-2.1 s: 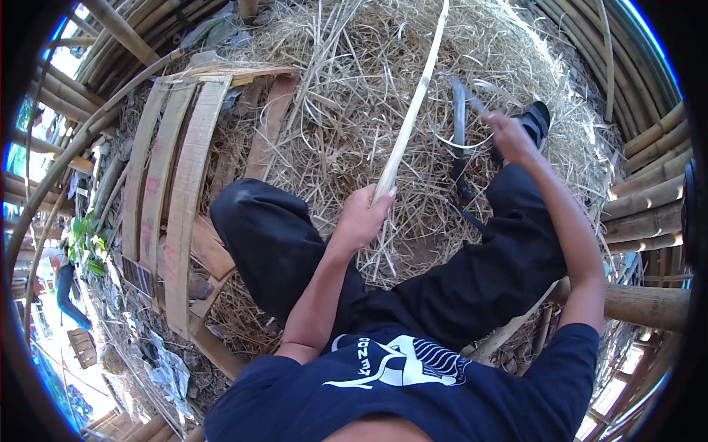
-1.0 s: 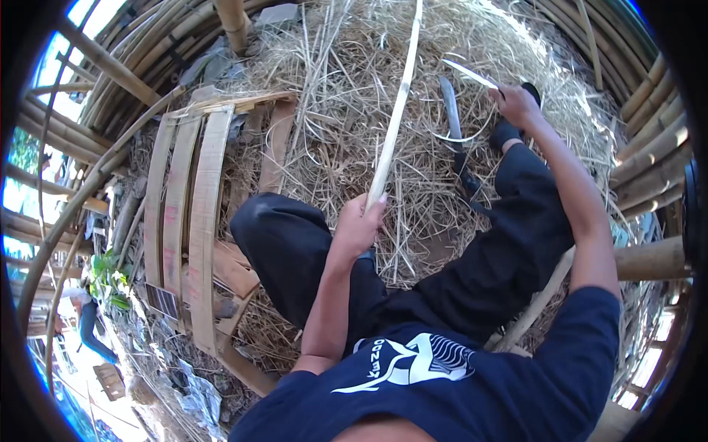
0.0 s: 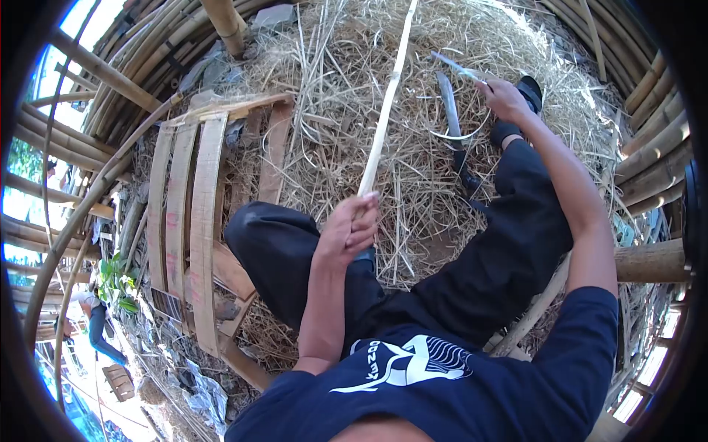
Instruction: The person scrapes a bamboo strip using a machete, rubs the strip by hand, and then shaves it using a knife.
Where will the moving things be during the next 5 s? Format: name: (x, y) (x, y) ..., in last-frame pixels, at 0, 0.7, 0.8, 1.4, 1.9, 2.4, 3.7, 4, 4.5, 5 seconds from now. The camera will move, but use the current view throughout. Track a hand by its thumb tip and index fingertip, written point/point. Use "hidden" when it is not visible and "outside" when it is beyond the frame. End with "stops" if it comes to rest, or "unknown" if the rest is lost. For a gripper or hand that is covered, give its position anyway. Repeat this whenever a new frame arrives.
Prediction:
small knife with dark handle: (467, 73) (404, 93) (406, 92) (406, 87) (395, 108) (395, 108) (393, 103) (392, 106) (385, 113) (381, 113)
left hand: (370, 196)/(370, 208) (380, 181)/(388, 205) (376, 181)/(387, 206) (372, 177)/(388, 208) (359, 173)/(381, 209) (354, 169)/(379, 205) (348, 168)/(382, 205) (343, 168)/(381, 203) (351, 170)/(385, 204) (344, 166)/(379, 204)
right hand: (473, 83)/(480, 89) (415, 98)/(436, 118) (417, 96)/(437, 117) (415, 94)/(443, 117) (409, 111)/(439, 128) (409, 109)/(437, 128) (406, 98)/(431, 124) (404, 100)/(429, 124) (396, 111)/(413, 125) (391, 112)/(406, 129)

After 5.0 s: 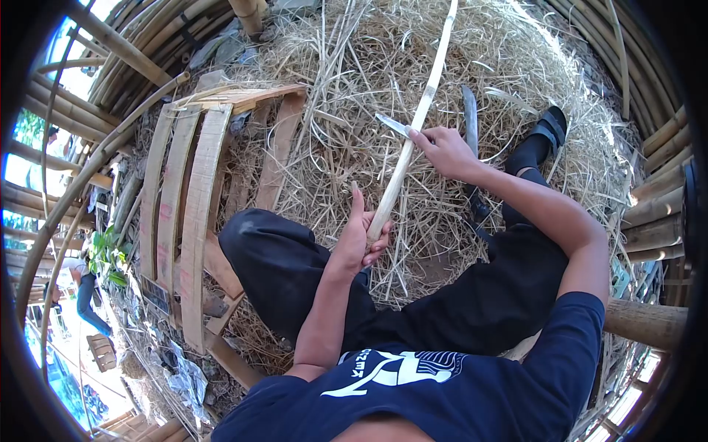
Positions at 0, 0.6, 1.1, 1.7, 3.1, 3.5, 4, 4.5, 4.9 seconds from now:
long pale bamboo strip: (419, 117) (439, 125) (441, 123) (439, 120) (442, 108) (444, 106) (445, 104) (449, 106) (450, 107)
small knife with dark handle: (400, 129) (419, 143) (420, 144) (419, 155) (427, 137) (427, 140) (420, 146) (423, 151) (423, 156)
left hand: (353, 188)/(385, 233) (364, 189)/(386, 237) (397, 199)/(397, 231) (402, 191)/(403, 225) (402, 191)/(404, 218) (403, 191)/(404, 217) (404, 192)/(405, 219) (405, 192)/(406, 224) (409, 191)/(410, 223)
right hand: (412, 131)/(425, 150) (429, 141)/(448, 151) (430, 146)/(450, 154) (428, 157)/(448, 165) (429, 158)/(444, 144) (428, 153)/(442, 150) (426, 149)/(441, 160) (429, 155)/(440, 163) (430, 161)/(442, 169)

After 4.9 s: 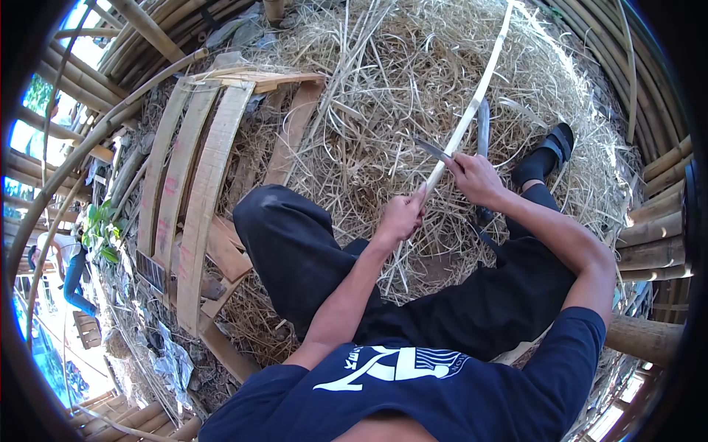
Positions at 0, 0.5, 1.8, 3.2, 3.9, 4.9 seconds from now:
long pale bamboo strip: (471, 110) (469, 110) (467, 105) (469, 116) (472, 125) (465, 125)
small knife with dark handle: (440, 155) (446, 145) (449, 166) (517, 123) (461, 161) (456, 155)
left hand: (424, 186)/(422, 218) (424, 184)/(423, 211) (433, 196)/(426, 216) (431, 200)/(424, 221) (437, 199)/(430, 220) (429, 200)/(424, 218)
right hand: (447, 160)/(457, 169) (447, 157)/(457, 167) (459, 176)/(472, 179) (517, 130)/(524, 135) (482, 164)/(488, 163) (478, 160)/(483, 158)

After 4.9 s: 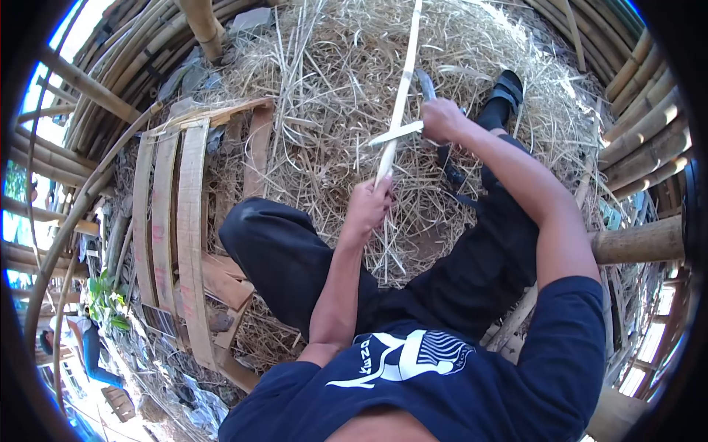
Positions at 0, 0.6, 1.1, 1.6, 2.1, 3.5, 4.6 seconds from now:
long pale bamboo strip: (402, 97) (401, 91) (395, 103) (402, 92) (395, 97) (405, 92) (390, 152)
small knife with dark handle: (407, 129) (410, 132) (462, 72) (409, 140) (455, 71) (413, 77) (415, 93)
left hand: (390, 175)/(391, 193) (387, 175)/(388, 195) (375, 188)/(376, 207) (388, 175)/(389, 195) (378, 183)/(381, 202) (393, 189)/(395, 193) (351, 351)/(347, 340)
right hand: (428, 127)/(433, 124) (435, 138)/(440, 136) (477, 84)/(481, 85) (435, 144)/(440, 141) (468, 83)/(471, 82) (410, 105)/(407, 116) (388, 96)/(403, 106)

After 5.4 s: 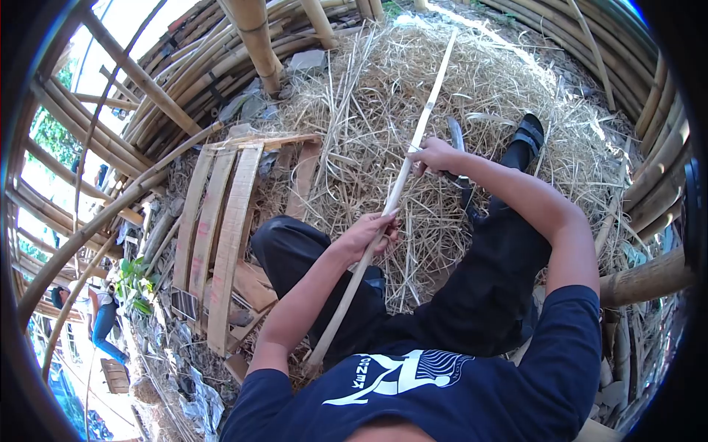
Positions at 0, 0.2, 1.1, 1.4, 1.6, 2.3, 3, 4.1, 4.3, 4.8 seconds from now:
long pale bamboo strip: (400, 182) (395, 198) (393, 206) (395, 203) (392, 208) (393, 209) (391, 203) (384, 206) (385, 205) (397, 216)
small knife with dark handle: (418, 152) (409, 183) (401, 214) (398, 211) (397, 218) (397, 217) (430, 161) (382, 219) (391, 207) (435, 155)
left hand: (393, 210)/(394, 224) (398, 217)/(394, 228) (398, 225)/(393, 235) (397, 224)/(396, 235) (396, 225)/(396, 233) (400, 222)/(399, 230) (391, 231)/(384, 242) (376, 238)/(371, 245) (375, 245)/(367, 252) (376, 281)/(379, 288)
right hand: (408, 157)/(417, 167) (423, 193)/(433, 190) (422, 223)/(431, 221) (420, 222)/(429, 220) (418, 226)/(426, 226) (414, 217)/(424, 218) (446, 172)/(452, 170) (405, 219)/(413, 220) (412, 207)/(417, 206) (434, 170)/(442, 173)

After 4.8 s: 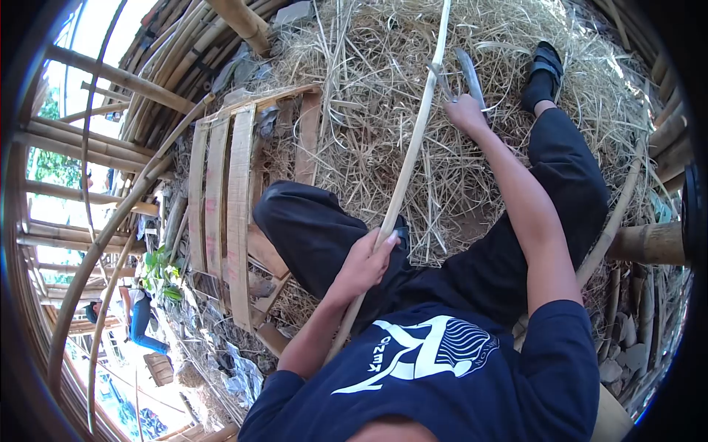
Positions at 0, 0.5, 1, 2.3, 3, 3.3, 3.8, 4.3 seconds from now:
long pale bamboo strip: (410, 160) (394, 146) (391, 154) (387, 151) (380, 161) (383, 157) (384, 164) (382, 169)
small knife with dark handle: (446, 88) (395, 165) (395, 170) (386, 177) (387, 164) (384, 173) (411, 129) (476, 88)
left hand: (394, 237)/(398, 244) (387, 183)/(393, 191) (387, 193)/(385, 194) (386, 192)/(386, 195) (370, 182)/(381, 184) (373, 179)/(382, 182) (372, 205)/(381, 204) (351, 272)/(364, 271)
right hand: (447, 105)/(457, 108) (422, 176)/(427, 173) (418, 167)/(424, 164) (409, 179)/(416, 176) (408, 177)/(416, 176) (404, 178)/(414, 177) (427, 141)/(435, 137) (479, 99)/(486, 104)

